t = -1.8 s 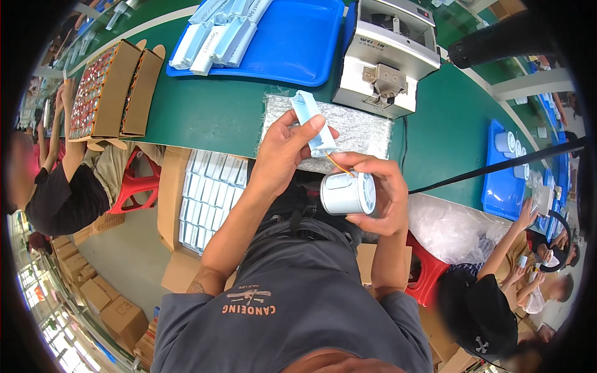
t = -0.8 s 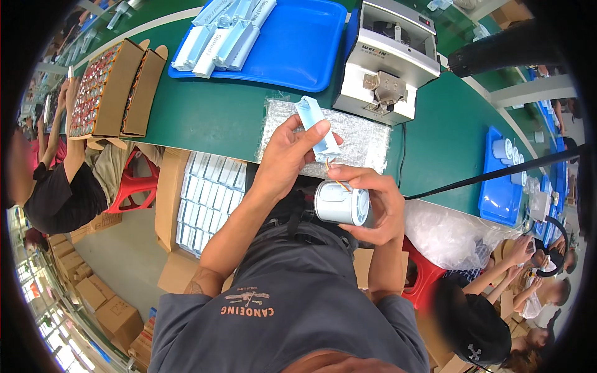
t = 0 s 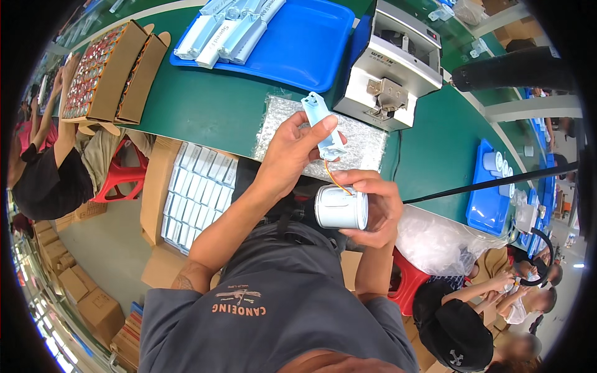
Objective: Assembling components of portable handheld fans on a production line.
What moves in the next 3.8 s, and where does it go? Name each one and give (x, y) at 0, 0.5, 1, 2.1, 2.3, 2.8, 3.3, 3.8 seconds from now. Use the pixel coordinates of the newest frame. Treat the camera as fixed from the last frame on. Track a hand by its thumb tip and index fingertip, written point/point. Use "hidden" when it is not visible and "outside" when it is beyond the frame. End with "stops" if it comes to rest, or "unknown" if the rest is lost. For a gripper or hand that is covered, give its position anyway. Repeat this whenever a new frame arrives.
light blue fan handle shell: (323, 125) (323, 128) (317, 119) (334, 115) (330, 108) (360, 137) (381, 170) (389, 161)
light blue cylindrical fan head: (341, 208) (344, 198) (351, 175) (344, 172) (339, 167) (355, 166) (352, 170) (358, 177)
left hand: (330, 115)/(332, 120) (328, 118)/(333, 122) (332, 119)/(322, 109) (357, 146)/(325, 92) (354, 143)/(323, 90) (355, 177)/(351, 116) (364, 188)/(376, 150) (369, 194)/(376, 154)
right hand: (340, 230)/(358, 186) (341, 219)/(361, 174) (342, 191)/(366, 155) (335, 177)/(361, 164) (335, 171)/(358, 160) (355, 183)/(375, 157) (372, 183)/(388, 156) (389, 173)/(396, 152)

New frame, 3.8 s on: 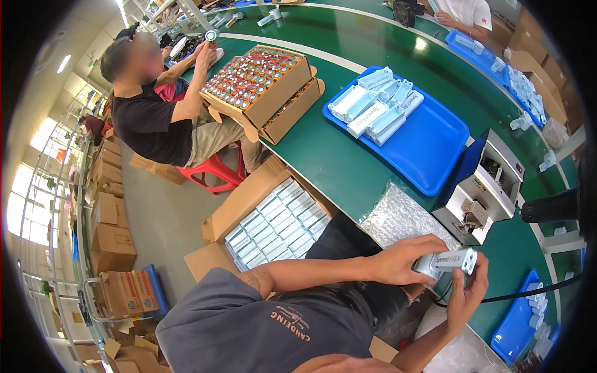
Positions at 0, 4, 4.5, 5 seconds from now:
light blue fan handle shell: (454, 261) (412, 60) stops
light blue cylindrical fan head: (427, 267) (424, 53) stops
right hand: (451, 270)/(462, 256) (571, 212)/(570, 208) (544, 274)/(548, 276) (530, 320)/(542, 316)

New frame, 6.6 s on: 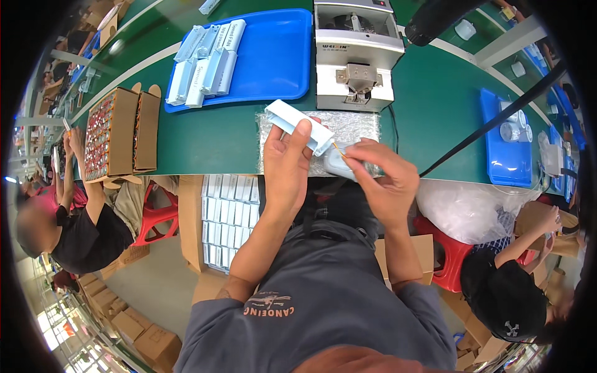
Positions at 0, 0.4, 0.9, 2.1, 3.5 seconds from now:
light blue fan handle shell: (298, 127) (295, 122) (358, 130) (380, 157) (342, 140)
light blue cylindrical fan head: (343, 162) (336, 162) (338, 161) (345, 157) (346, 175)
left hand: (305, 124)/(303, 114) (317, 126)/(293, 107) (365, 166)/(334, 123) (347, 177)/(350, 131) (355, 176)/(347, 142)
right hand: (353, 161)/(351, 151) (339, 159)/(336, 149) (346, 150)/(354, 112) (360, 163)/(358, 134) (373, 166)/(378, 166)

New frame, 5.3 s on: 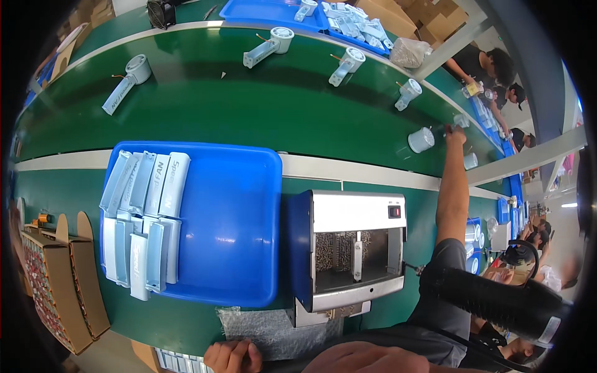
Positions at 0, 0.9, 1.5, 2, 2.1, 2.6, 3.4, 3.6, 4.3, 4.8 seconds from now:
light blue fan handle shell: (118, 95) (118, 95) (118, 95) (118, 95) (118, 95) (118, 95) (113, 80) (107, 77) (49, 156) (49, 156)
light blue cylindrical fan head: (138, 69) (138, 69) (138, 69) (138, 69) (138, 69) (138, 69) (122, 64) (113, 62) (58, 124) (58, 124)
light blue fan handle shell: hidden hidden hidden hidden hidden (156, 253) (107, 88) (103, 84) (105, 103) (109, 128)
light blue cylindrical fan head: hidden hidden (334, 355) (332, 352) (331, 355) (340, 346) (343, 332) (342, 330) (337, 332) (334, 337)
left hand: (249, 348)/(241, 348) (247, 346)/(247, 346) (323, 350)/(331, 335) (325, 352)/(330, 341) (339, 359)/(348, 350) (174, 256)/(152, 238) (107, 94)/(99, 92) (101, 93)/(96, 92) (136, 114)/(125, 117) (113, 155)/(98, 133)
right hand: (456, 118)/(456, 117) (479, 238)/(482, 207) (326, 366)/(331, 347) (319, 345)/(323, 338) (322, 343)/(325, 339) (350, 336)/(348, 334) (355, 331)/(354, 328) (355, 329)/(355, 325) (348, 328)/(349, 327) (342, 325)/(342, 326)

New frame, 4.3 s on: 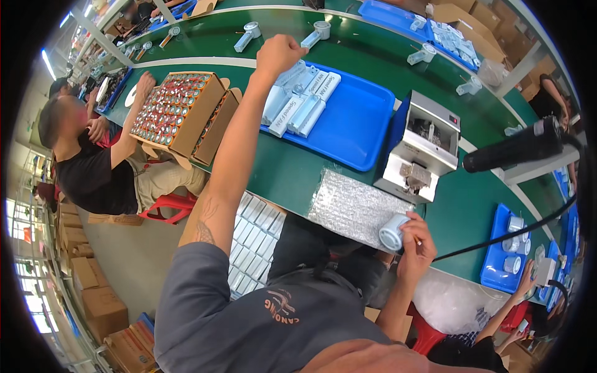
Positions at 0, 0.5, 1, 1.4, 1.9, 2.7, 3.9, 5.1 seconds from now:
light blue fan handle shell: (275, 43) (285, 50) (353, 168) (346, 179) (350, 182) (399, 198) (411, 228) (416, 216)
light blue cylindrical fan head: (395, 233) (389, 235) (379, 215) (382, 217) (381, 220) (383, 218) (388, 221) (393, 225)
left hand: (304, 52)/(293, 53) (284, 66)/(278, 52) (357, 188)/(369, 162) (338, 192)/(359, 172) (340, 192)/(367, 178) (387, 228)/(384, 184) (392, 242)/(407, 207) (403, 234)/(402, 212)
right hand: (404, 233)/(405, 231) (401, 228)/(400, 227) (385, 199)/(388, 195) (379, 204)/(383, 198) (377, 208)/(383, 203) (399, 221)/(411, 206) (402, 231)/(413, 217) (399, 232)/(406, 230)

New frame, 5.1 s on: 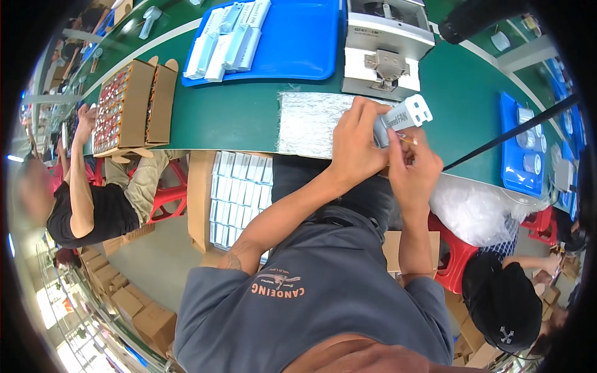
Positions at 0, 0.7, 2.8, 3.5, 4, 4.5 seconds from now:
light blue fan handle shell: (407, 115) (399, 105) outside outside hidden hidden
light blue cylindrical fan head: (382, 131) (369, 149) outside outside hidden hidden
light blue fan handle shell: hidden hidden hidden (326, 122) (320, 117) (287, 101)
left hand: (396, 138)/(386, 112) (378, 143)/(387, 118) (255, 56)/(239, 44) (347, 130)/(339, 113) (344, 129)/(340, 117) (301, 101)/(295, 84)
right hand: (389, 136)/(398, 132) (422, 129)/(424, 112) (508, 39)/(504, 25) (346, 158)/(345, 122) (355, 136)/(354, 124) (341, 132)/(339, 127)

